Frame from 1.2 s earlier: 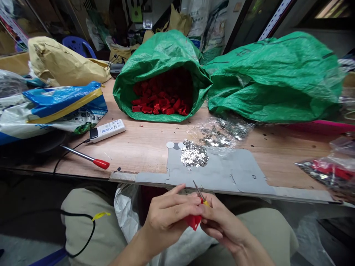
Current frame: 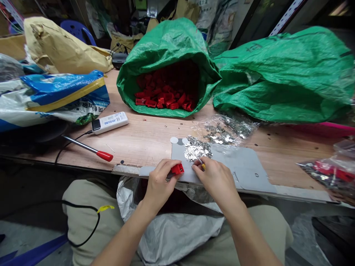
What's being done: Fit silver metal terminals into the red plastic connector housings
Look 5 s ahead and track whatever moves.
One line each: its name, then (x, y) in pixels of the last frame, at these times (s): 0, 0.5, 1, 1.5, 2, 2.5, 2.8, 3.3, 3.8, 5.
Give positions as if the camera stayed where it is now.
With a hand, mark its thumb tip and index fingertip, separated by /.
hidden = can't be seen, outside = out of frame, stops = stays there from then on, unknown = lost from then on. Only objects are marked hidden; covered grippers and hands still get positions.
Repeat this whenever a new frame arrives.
small yellow-handled screwdriver: (201, 163) (193, 161) (191, 162) (191, 165) (191, 171) (189, 170) stops
right hand: (197, 166)/(196, 168) (185, 164)/(187, 169) (185, 165)/(186, 170) (185, 164)/(187, 172) (192, 168)/(190, 174) (189, 168)/(189, 174) stops

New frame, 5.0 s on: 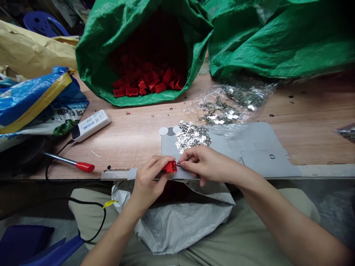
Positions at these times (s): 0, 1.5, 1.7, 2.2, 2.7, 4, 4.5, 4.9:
red plastic connector housing: (171, 167) (172, 167) (170, 166) (169, 166) (170, 165) (145, 182) (159, 201) hidden
small yellow-handled screwdriver: (180, 165) (181, 164) (180, 164) (181, 164) (181, 162) hidden hidden (145, 82)
left hand: (171, 169)/(176, 159) (171, 169)/(177, 158) (171, 169)/(176, 158) (171, 169)/(176, 158) (172, 168)/(177, 158) (135, 174)/(150, 182) (159, 203)/(156, 196) unknown
right hand: (179, 164)/(181, 169) (180, 165)/(181, 170) (180, 165)/(180, 169) (179, 162)/(180, 167) (181, 164)/(180, 169) (156, 195)/(133, 185) (151, 100)/(156, 97) (133, 82)/(138, 83)

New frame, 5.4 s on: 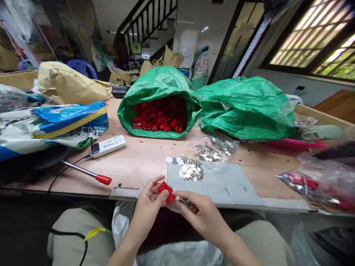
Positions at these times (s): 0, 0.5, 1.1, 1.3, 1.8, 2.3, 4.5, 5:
red plastic connector housing: (166, 192) (173, 181) (170, 179) (171, 181) (170, 181) (170, 184) hidden (173, 184)
small yellow-handled screwdriver: (189, 205) (207, 155) (207, 160) (191, 177) (185, 180) (185, 185) hidden (191, 175)
left hand: (168, 188)/(163, 176) (176, 185)/(176, 176) (173, 184)/(168, 175) (174, 186)/(171, 178) (173, 187)/(169, 177) (175, 190)/(169, 182) unknown
right hand: (179, 202)/(173, 198) (205, 156)/(203, 157) (194, 160)/(196, 161) (178, 177)/(180, 176) (172, 178)/(175, 179) (174, 179)/(181, 188) unknown

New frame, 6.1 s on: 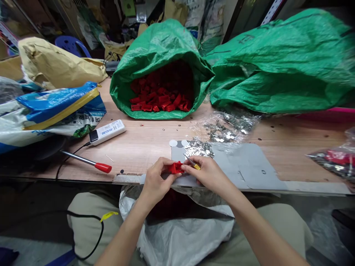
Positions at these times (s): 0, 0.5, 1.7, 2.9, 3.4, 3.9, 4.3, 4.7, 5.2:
small yellow-handled screwdriver: (194, 164) (194, 173) (192, 171) hidden hidden (190, 167) (190, 172) (196, 176) (192, 173)
left hand: (179, 173)/(175, 165) (181, 174)/(183, 162) (180, 173)/(181, 163) unknown
right hand: (183, 165)/(185, 169) (194, 175)/(194, 179) (194, 174)/(197, 179) unknown

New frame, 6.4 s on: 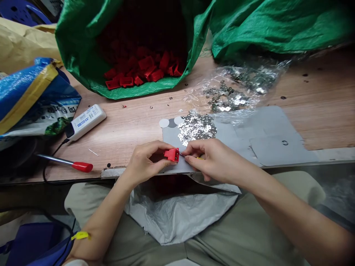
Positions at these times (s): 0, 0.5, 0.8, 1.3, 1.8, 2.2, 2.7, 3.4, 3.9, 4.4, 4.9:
red plastic connector housing: (172, 155) (172, 155) (172, 155) (150, 146) (132, 159) (128, 190) hidden hidden hidden hidden hidden
red plastic connector housing: hidden hidden hidden hidden hidden hidden hidden (159, 165) (154, 152) (142, 153) (143, 158)
small yellow-handled screwdriver: (186, 155) (192, 158) (191, 159) (185, 158) hidden hidden hidden (181, 169) (216, 94) (191, 120) (171, 152)
left hand: (174, 160)/(173, 151) (174, 161)/(174, 150) (175, 161)/(174, 151) (144, 140)/(151, 145) (123, 149)/(137, 161) (125, 185)/(132, 186) (170, 215)/(177, 194) (167, 175)/(170, 154) (160, 156)/(155, 147) (145, 161)/(141, 146) (151, 165)/(140, 156)
right hand: (187, 157)/(185, 161) (187, 159)/(186, 164) (186, 159)/(185, 164) (184, 160)/(177, 146) (145, 169)/(129, 159) (155, 92)/(162, 91) (154, 71)/(159, 67) (158, 161)/(169, 169) (215, 99)/(213, 103) (166, 122)/(176, 127) (150, 147)/(157, 142)

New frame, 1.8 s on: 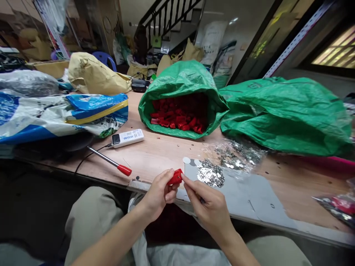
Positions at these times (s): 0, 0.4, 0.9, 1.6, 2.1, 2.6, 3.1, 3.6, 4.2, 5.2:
red plastic connector housing: (176, 177) (176, 197) hidden hidden hidden hidden hidden hidden hidden hidden
red plastic connector housing: hidden hidden hidden (189, 190) (185, 179) (179, 176) (179, 180) (180, 184) (182, 186) (195, 207)
small yellow-handled screwdriver: hidden hidden hidden (208, 197) (225, 155) (218, 166) (201, 183) (200, 184) (193, 183) (199, 174)
left hand: (175, 168)/(175, 181) (181, 191)/(175, 197) (191, 238)/(194, 223) (195, 199)/(196, 185) (191, 184)/(183, 176) (184, 182)/(177, 171) (185, 187)/(176, 178) (185, 187)/(180, 183) (186, 190)/(180, 185) (196, 212)/(193, 200)
right hand: (187, 187)/(177, 176) (194, 141)/(192, 140) (187, 126)/(190, 125) (195, 185)/(194, 196) (224, 158)/(222, 161) (201, 162)/(204, 167) (187, 174)/(189, 173) (185, 176)/(188, 172) (186, 181)/(186, 183) (200, 202)/(194, 206)

